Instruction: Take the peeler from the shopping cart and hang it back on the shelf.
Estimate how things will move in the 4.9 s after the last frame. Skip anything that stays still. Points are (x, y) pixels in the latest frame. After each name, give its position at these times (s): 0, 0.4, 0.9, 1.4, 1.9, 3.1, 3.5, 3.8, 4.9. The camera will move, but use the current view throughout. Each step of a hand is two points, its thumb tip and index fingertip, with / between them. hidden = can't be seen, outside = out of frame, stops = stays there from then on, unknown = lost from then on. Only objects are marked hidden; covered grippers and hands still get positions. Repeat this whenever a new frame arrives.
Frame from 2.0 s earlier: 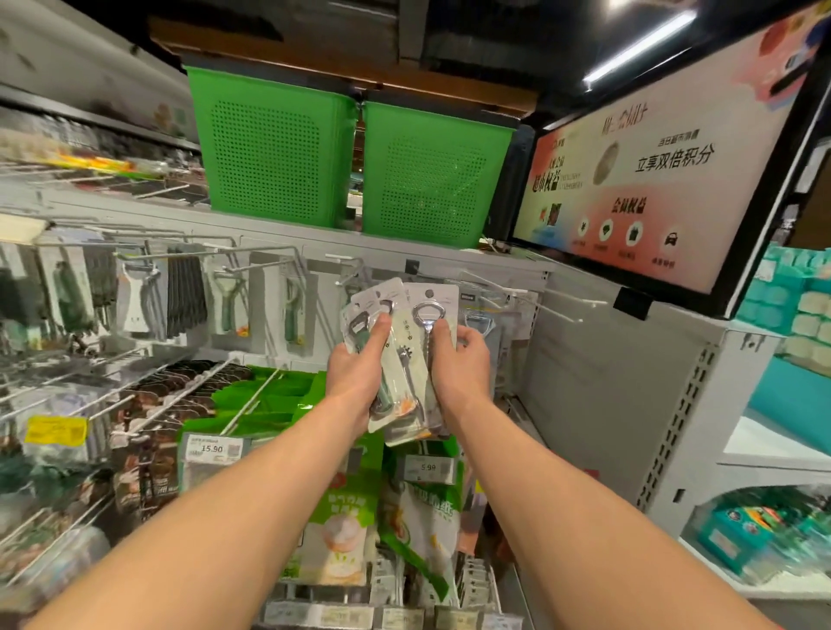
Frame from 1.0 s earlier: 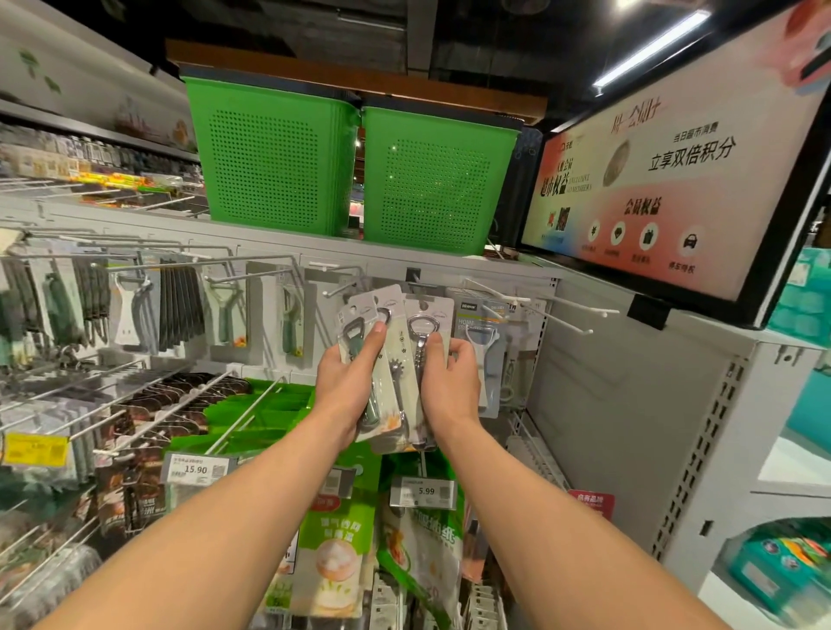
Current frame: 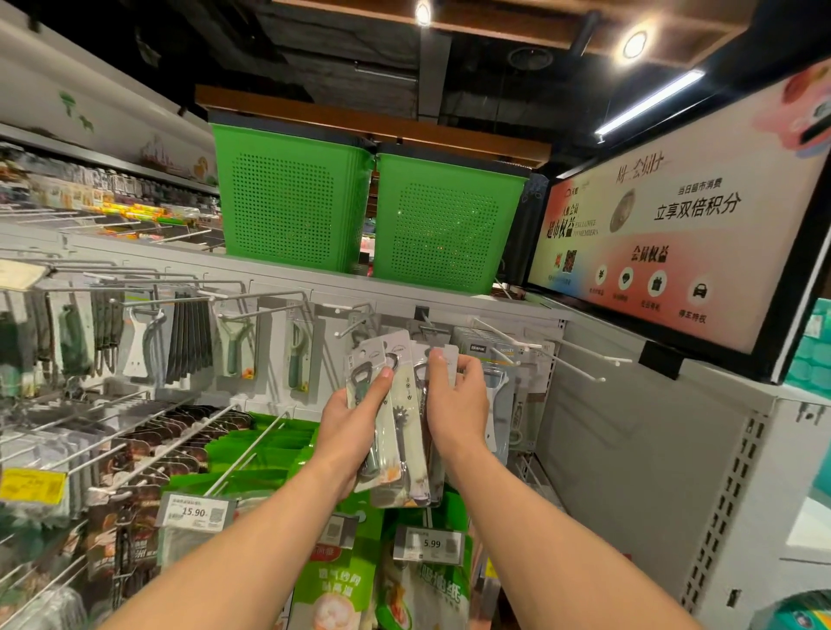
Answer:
packaged green bottle opener: (373, 418) (369, 415) (360, 410) (379, 429) (377, 427) (378, 406) (383, 408) (375, 414) (382, 366)
packaged metal corkscrew: (432, 409) (429, 406) (428, 395) (439, 384) hidden hidden hidden hidden hidden
packaged metal corkscrew: (401, 416) (399, 416) (392, 414) (412, 428) (425, 417) (421, 403) (423, 400) (422, 403) (422, 363)
left hand: (390, 369)/(371, 374) (390, 367)/(367, 377) (378, 359)/(335, 366) (402, 377)/(361, 378) (398, 380)/(364, 376) (398, 377)/(377, 379) (403, 374)/(399, 378) (391, 381)/(390, 384) (398, 344)/(393, 351)
right hand: (440, 352)/(441, 362) (435, 360)/(435, 365) (438, 358)/(430, 370) (425, 369)/(413, 392) (456, 372)/(442, 387) (449, 372)/(428, 401) (419, 377)/(420, 397) (419, 389)/(425, 391) (414, 351)/(420, 362)

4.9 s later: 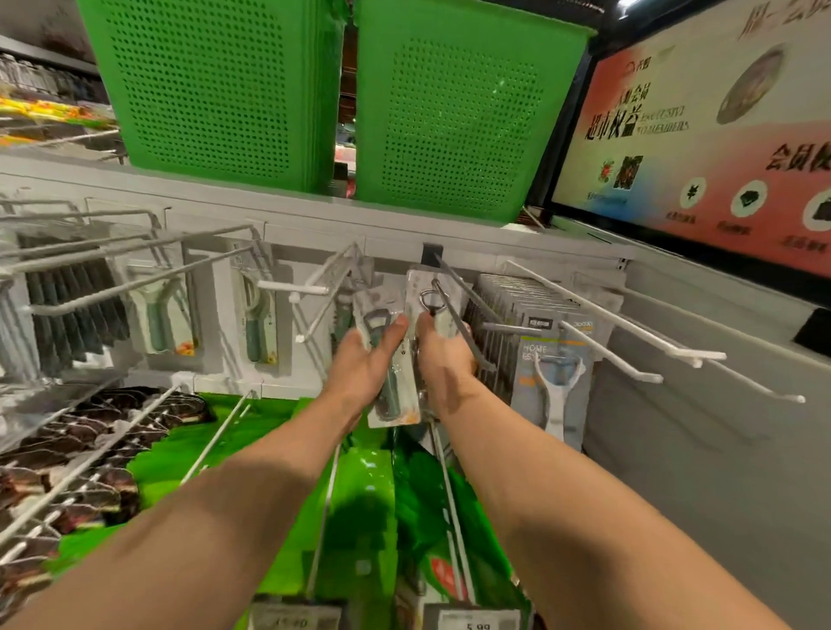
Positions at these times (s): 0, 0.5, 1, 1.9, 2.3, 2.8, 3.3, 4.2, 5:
packaged green bottle opener: (387, 360) (380, 381) (348, 499) (307, 445) (333, 354) (336, 330) (340, 356) stops
left hand: (407, 314)/(397, 318) (414, 344)/(385, 343) (358, 435)/(352, 428) (286, 361)/(278, 370) (309, 332)/(310, 320) (321, 319)/(321, 304) (573, 567)/(567, 555) outside outside
right hand: (428, 317)/(434, 329) (438, 332)/(436, 341) (387, 389)/(373, 407) (345, 388)/(362, 368) (374, 341)/(355, 319) (370, 326)/(367, 310) outside outside outside

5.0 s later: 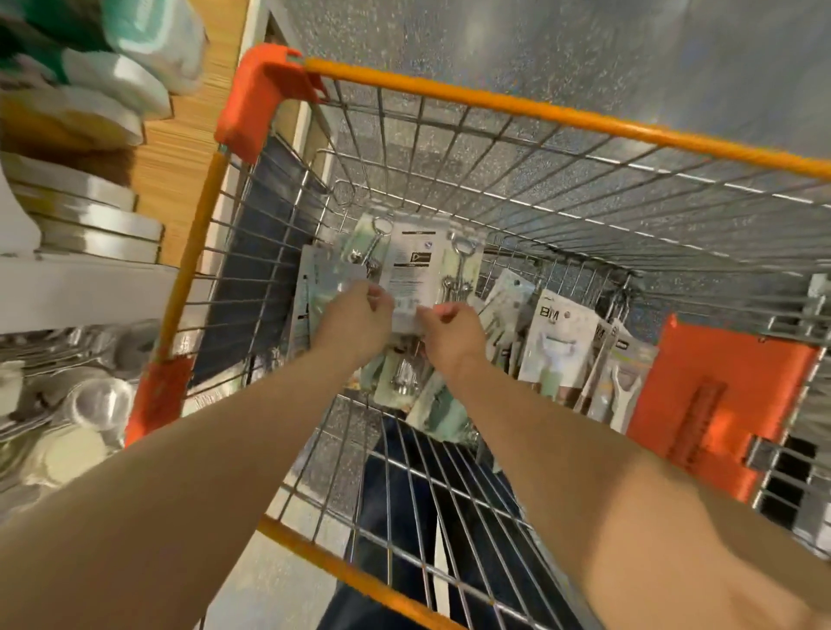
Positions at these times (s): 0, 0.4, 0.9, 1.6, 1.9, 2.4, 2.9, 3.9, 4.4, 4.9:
packaged green Y-peeler: hidden (385, 282) (380, 285) (338, 284) hidden hidden hidden hidden hidden hidden
packaged metal corkscrew: (460, 270) (460, 270) (455, 271) (360, 288) (356, 284) (358, 286) (349, 331) hidden hidden hidden
packaged metal corkscrew: hidden hidden (414, 268) (414, 268) (408, 277) (421, 295) (447, 337) hidden hidden hidden
left hand: (390, 292)/(384, 289) (368, 294)/(371, 288) (361, 288)/(358, 276) (349, 269)/(341, 277) (346, 274)/(338, 266) (348, 266)/(345, 267) (331, 297)/(309, 292) unknown
right hand: (417, 311)/(423, 317) (410, 330)/(404, 323) (440, 301)/(475, 293) (359, 321)/(377, 289) (429, 296)/(427, 294) (431, 291)/(446, 285) (473, 299)/(480, 305) unknown

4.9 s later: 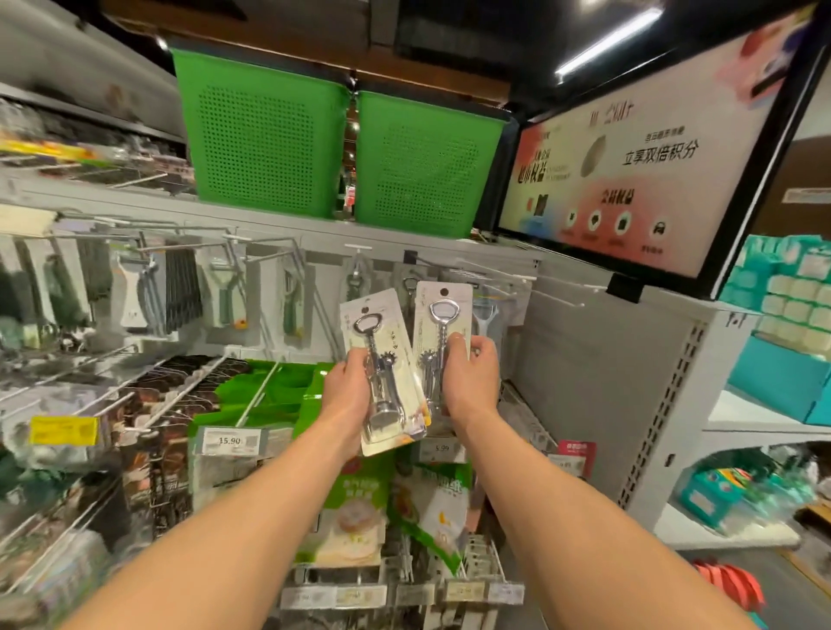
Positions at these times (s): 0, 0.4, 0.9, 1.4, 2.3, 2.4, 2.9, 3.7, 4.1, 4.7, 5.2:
packaged green Y-peeler: hidden hidden hidden hidden (387, 357) (390, 352) (387, 337) (376, 326) (378, 314) (381, 325) (344, 352)
packaged metal corkscrew: (380, 372) (379, 356) (380, 349) (385, 348) (432, 349) (431, 350) (426, 343) (415, 331) (409, 317) stops
packaged metal corkscrew: (440, 353) (438, 339) (430, 331) (435, 319) hidden hidden hidden hidden hidden hidden hidden
left hand: (364, 354)/(383, 367) (364, 337)/(382, 348) (367, 330)/(379, 340) (381, 319)/(366, 330) (361, 332)/(388, 348) (368, 332)/(395, 349) (368, 330)/(394, 338) (367, 322)/(397, 327) (363, 305)/(387, 315) (367, 311)/(384, 324) (320, 325)/(339, 339)
right hand: (460, 334)/(460, 340) (454, 323)/(450, 331) (440, 321)/(435, 336) (413, 314)/(413, 335) (463, 322)/(453, 330) (461, 323)/(451, 331) (452, 322)/(452, 318) (421, 304)/(433, 312) (412, 295)/(426, 305) (421, 307)/(416, 316) (358, 319)/(365, 349)

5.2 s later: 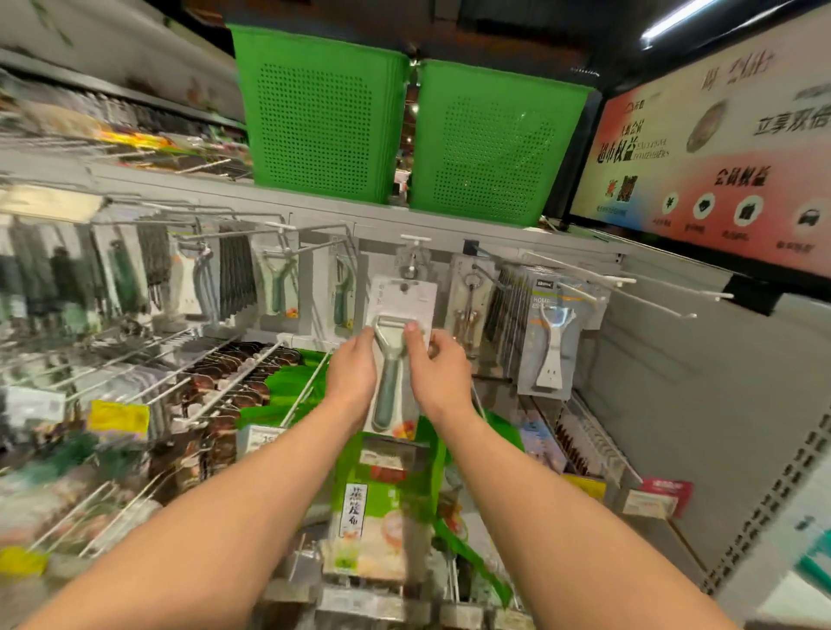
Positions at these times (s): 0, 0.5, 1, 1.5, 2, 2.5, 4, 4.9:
packaged green Y-peeler: (395, 359) (220, 326) (157, 309) (205, 290) (264, 269) (264, 269) hidden hidden
left hand: (370, 325)/(390, 340) (187, 298)/(212, 303) (132, 284)/(162, 305) (193, 272)/(189, 280) (249, 262)/(261, 266) (281, 287)/(282, 283) outside outside
right hand: (413, 321)/(419, 356) (241, 285)/(248, 320) (175, 271)/(198, 302) (235, 291)/(240, 280) (287, 276)/(281, 264) (318, 302)/(316, 296) unknown

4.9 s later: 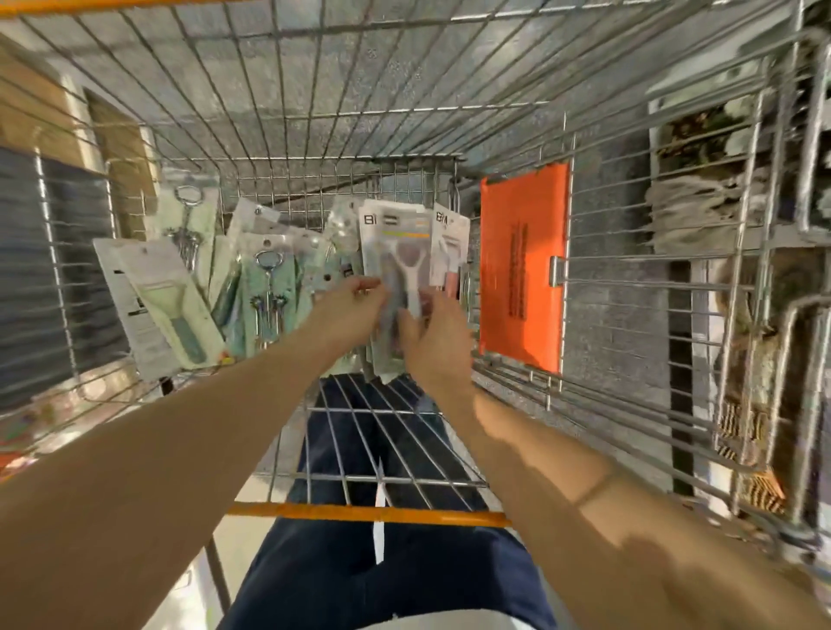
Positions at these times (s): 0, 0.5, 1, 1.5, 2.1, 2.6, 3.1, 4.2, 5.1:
white peeler on grey card: (404, 283) (346, 290) (325, 292) (308, 301) hidden hidden hidden hidden hidden
packaged pink BM peeler: (449, 260) (446, 270) (441, 274) (406, 270) (287, 283) hidden hidden hidden hidden
packaged green BM peeler: (390, 287) (390, 287) (390, 287) (390, 287) (384, 267) (329, 250) (334, 264) hidden hidden
left hand: (388, 283)/(384, 288) (331, 270)/(331, 280) (309, 272)/(308, 287) (286, 273)/(260, 266) (261, 268)/(251, 258) (318, 233)/(309, 238) (312, 247)/(298, 239) unknown
right hand: (401, 308)/(413, 296) (448, 294)/(460, 294) (428, 303)/(451, 291) (402, 293)/(413, 291) (366, 278)/(399, 280) (339, 267)/(341, 277) (422, 266)/(429, 272) unknown

